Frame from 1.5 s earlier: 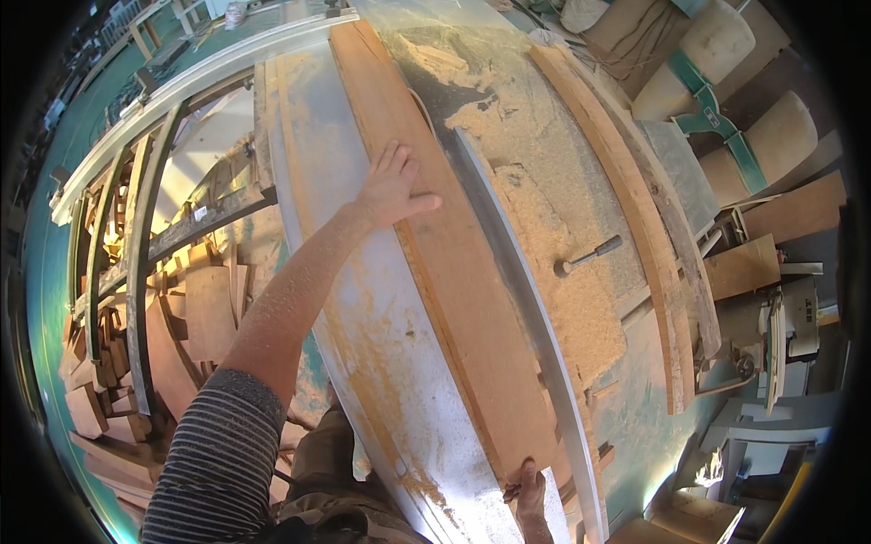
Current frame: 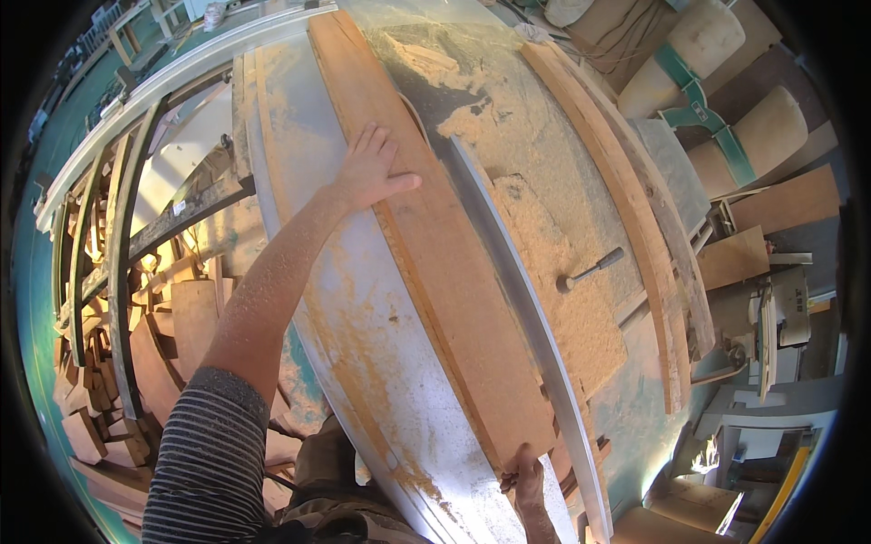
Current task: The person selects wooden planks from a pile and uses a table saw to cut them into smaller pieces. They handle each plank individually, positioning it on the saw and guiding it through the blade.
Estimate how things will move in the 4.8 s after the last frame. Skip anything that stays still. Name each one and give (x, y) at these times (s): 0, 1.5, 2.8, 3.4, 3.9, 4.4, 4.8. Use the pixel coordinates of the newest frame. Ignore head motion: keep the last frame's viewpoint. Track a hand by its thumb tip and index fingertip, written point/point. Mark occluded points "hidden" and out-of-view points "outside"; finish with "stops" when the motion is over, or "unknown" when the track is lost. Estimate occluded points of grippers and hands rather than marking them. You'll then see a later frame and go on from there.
long reddish wooden plank: (429, 234) (421, 224) (411, 206) (401, 190) (399, 188) (402, 196) (401, 199)
metal sliding saw table with crosscut frame: (388, 354) (381, 341) (373, 321) (366, 294) (358, 285) (349, 292) (358, 302)
right hand: (528, 447)/(507, 467) (522, 431)/(499, 455) (514, 410)/(491, 437) (508, 399)/(486, 426) (503, 386)/(482, 417) (491, 376)/(469, 413) (475, 378)/(466, 393)

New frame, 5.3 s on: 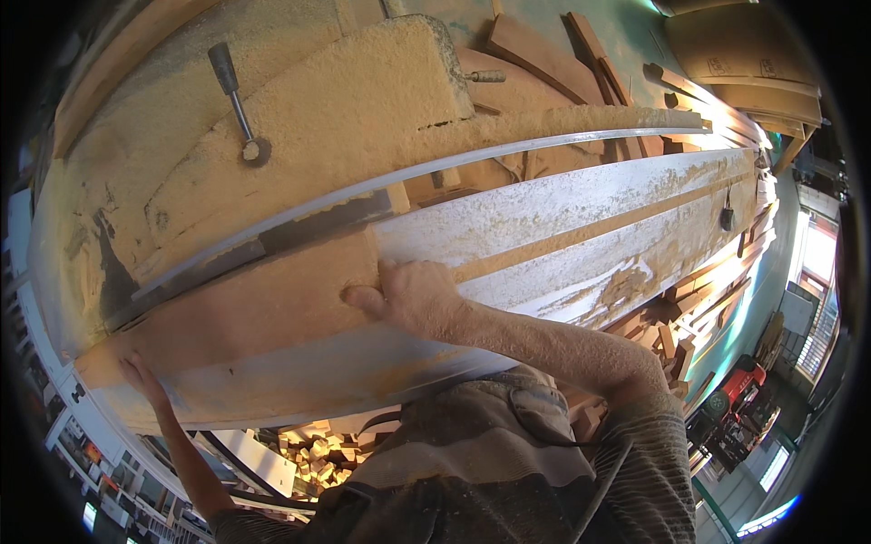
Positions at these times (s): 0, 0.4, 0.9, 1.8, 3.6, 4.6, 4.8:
long reddish wooden plank: (211, 322) (213, 323) (193, 335) (163, 362) (132, 361) (111, 366) (103, 377)
metal sliding saw table with crosscut frame: (340, 354) (342, 359) (340, 346) (337, 308) (297, 345) (282, 310) (288, 298)
left hand: (135, 354)/(121, 354) (136, 361)/(121, 360) (143, 343)/(124, 350) (130, 346)/(114, 356) (110, 361)/(100, 363) (121, 374)/(114, 370) (180, 409)/(169, 411)
right hand: (350, 295)/(395, 288) (352, 299)/(395, 291) (371, 279)/(402, 268) (333, 287)/(373, 279) (233, 326)/(283, 315) (210, 343)/(219, 333) (298, 280)/(296, 265)

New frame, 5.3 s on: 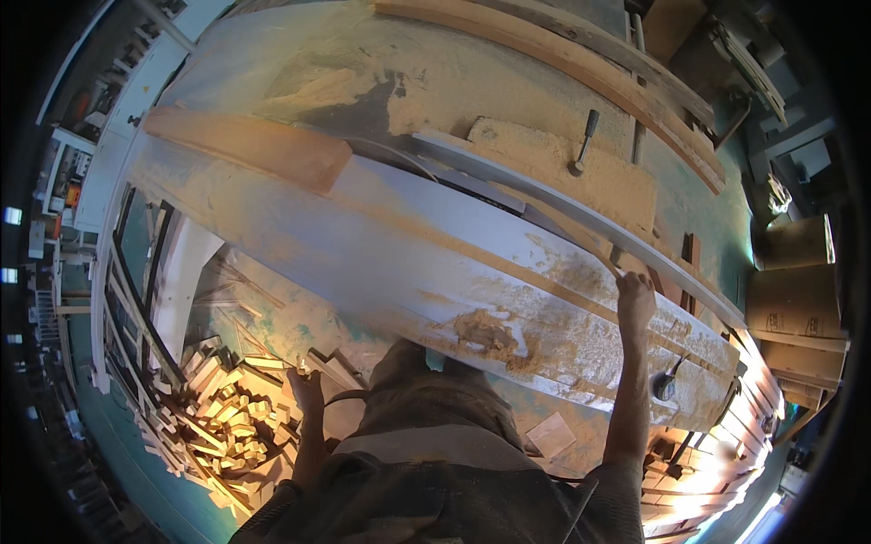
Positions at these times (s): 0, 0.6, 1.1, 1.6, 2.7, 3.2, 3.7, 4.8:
long reddish wooden plank: (238, 141) (238, 141) (217, 137) (222, 137) (209, 204) (218, 224) (214, 228) (198, 216)
thin tapered wood offcut: (572, 228) (626, 347) (516, 374) (495, 361) (521, 335) (520, 331) (544, 338) (528, 334)
left hand: (314, 373)/(297, 370) (237, 268)/(210, 245) (235, 176)/(234, 134) (230, 167)/(244, 125) (214, 227)/(223, 195) (218, 247)/(224, 219) (221, 250)/(228, 220) (223, 270)/(232, 237)
right hand: (618, 279)/(625, 285) (593, 374)/(580, 387) (498, 399)/(484, 406) (487, 376)/(478, 379) (511, 361)/(501, 370) (513, 364)/(501, 373) (513, 363)/(520, 373) (520, 361)/(513, 367)

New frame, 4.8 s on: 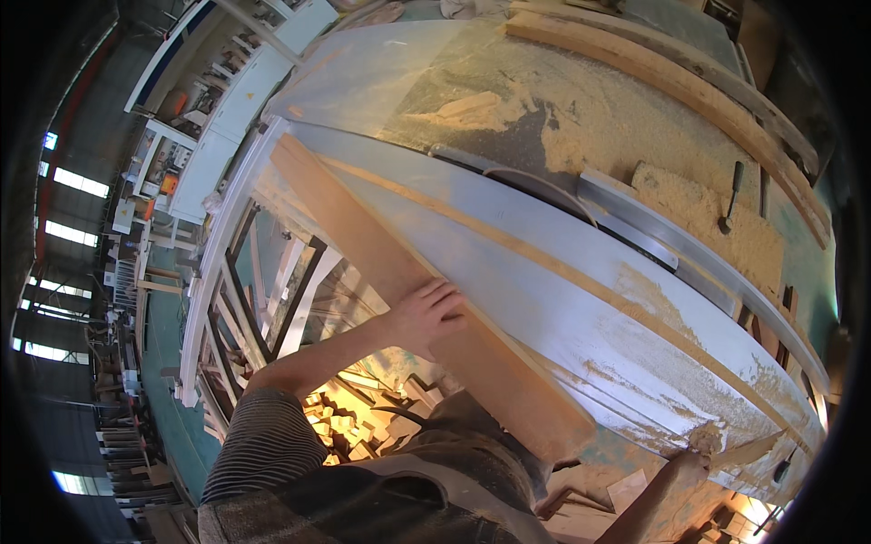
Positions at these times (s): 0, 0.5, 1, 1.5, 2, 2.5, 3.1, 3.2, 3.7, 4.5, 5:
long reddish wooden plank: (415, 292) (423, 318) (471, 344) (498, 336) (584, 299) (533, 273) (533, 278) (541, 280) (568, 300) (578, 322) (592, 345)
metal sliding saw table with crosscut frame: (510, 279) (518, 281) (567, 304) (565, 293) (569, 330) (559, 315) (589, 324) (594, 326) (609, 340) (629, 326) (624, 348)
left hand: (440, 360)/(461, 322) (467, 382)/(481, 345) (463, 374)/(479, 342) (502, 371)/(519, 338) (618, 345)/(636, 304) (495, 303)/(467, 291) (532, 293)/(496, 287) (539, 297)/(503, 290) (581, 325)/(544, 318) (434, 169)/(437, 168) (399, 138)/(411, 141)
right hand: (710, 457)/(698, 459) (708, 453)/(698, 456) (686, 470)/(680, 470) (614, 505)/(616, 507) (689, 427)/(693, 423) (752, 368)/(758, 373) (781, 358)/(782, 366) (784, 361)/(785, 363) (789, 349)/(791, 352) (680, 338)/(690, 330) (687, 348)/(694, 340)

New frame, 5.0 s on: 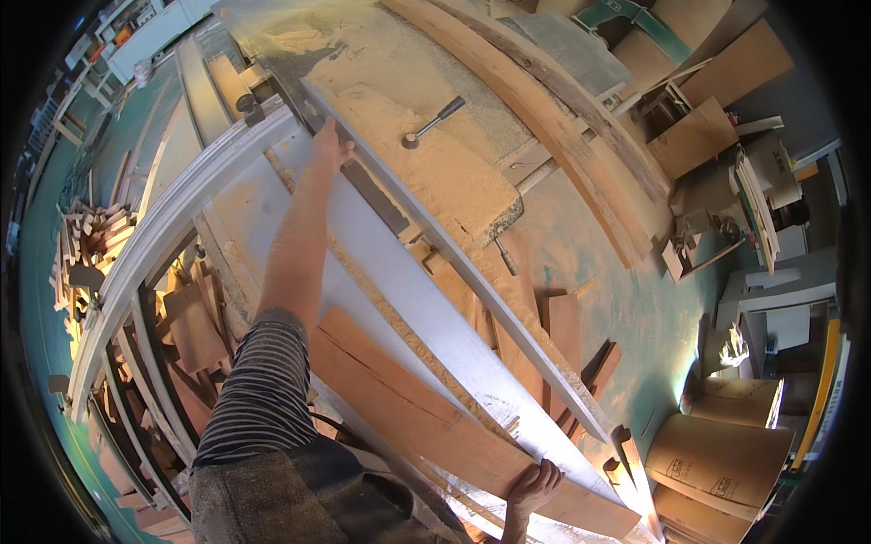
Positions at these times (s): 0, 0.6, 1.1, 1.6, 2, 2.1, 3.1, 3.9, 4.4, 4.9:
long reddish wooden plank: (442, 432) (452, 440) (464, 436) (477, 434) (487, 443) (487, 443) (502, 365) (482, 335) (486, 343) (517, 389)
left hand: (334, 117)/(344, 126) (434, 220)/(446, 234) (512, 453)/(510, 434) (463, 432)/(415, 411) (463, 388)/(403, 389) (464, 390)/(404, 391) (443, 274)/(396, 258) (492, 380)/(476, 355) (464, 349)/(441, 319) (449, 337)/(421, 303)
right hand: (537, 468)/(546, 463) (538, 466)/(543, 461) (534, 459)/(544, 453) (629, 504)/(637, 505) (659, 497)/(662, 499) (668, 489)/(672, 491) (664, 469)/(664, 472) (609, 480)/(599, 480) (599, 479)/(595, 472) (583, 487)/(572, 491)

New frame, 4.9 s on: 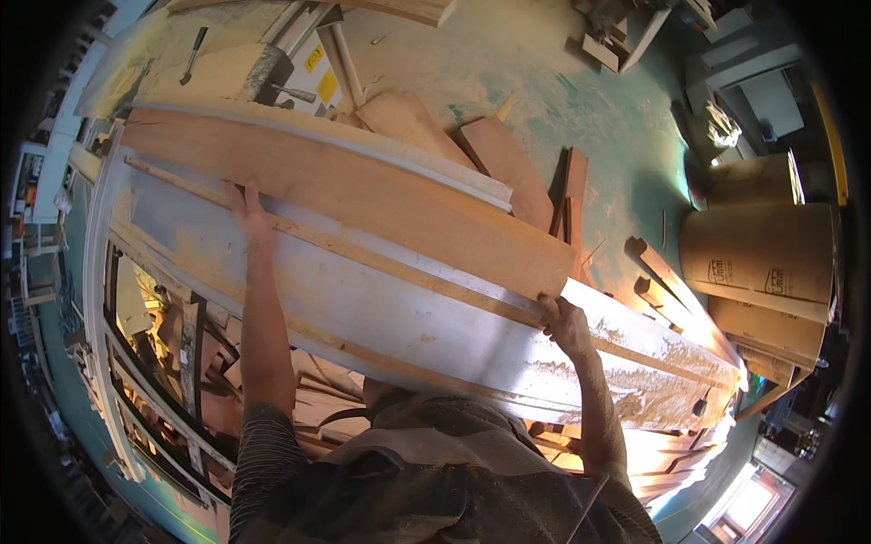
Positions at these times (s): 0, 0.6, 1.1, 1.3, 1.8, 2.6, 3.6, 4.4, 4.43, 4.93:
long reddish wooden plank: (333, 190) (344, 197) (371, 201) (370, 214) (400, 233) (317, 174) (296, 157) (293, 160) (294, 161) (288, 166)
metal sliding saw table with crosscut frame: (395, 313) (395, 313) (395, 313) (395, 313) (395, 313) (395, 313) (395, 288) (374, 276) (374, 277) (364, 278)
left hand: (251, 182)/(231, 173) (241, 187)/(227, 176) (239, 182)/(234, 176) (231, 187)/(230, 182) (258, 202)/(267, 192) (313, 196)/(293, 190) (312, 188)/(291, 188) (292, 185)/(277, 186) (291, 185)/(276, 186) (277, 187)/(264, 186)
right hand: (544, 295)/(542, 309) (533, 302)/(533, 312) (572, 274)/(578, 272) (552, 268)/(554, 267) (546, 266)/(548, 269) (560, 300)/(559, 307) (554, 281)/(555, 296) (536, 283)/(538, 293) (535, 283)/(538, 293) (523, 279)/(529, 299)

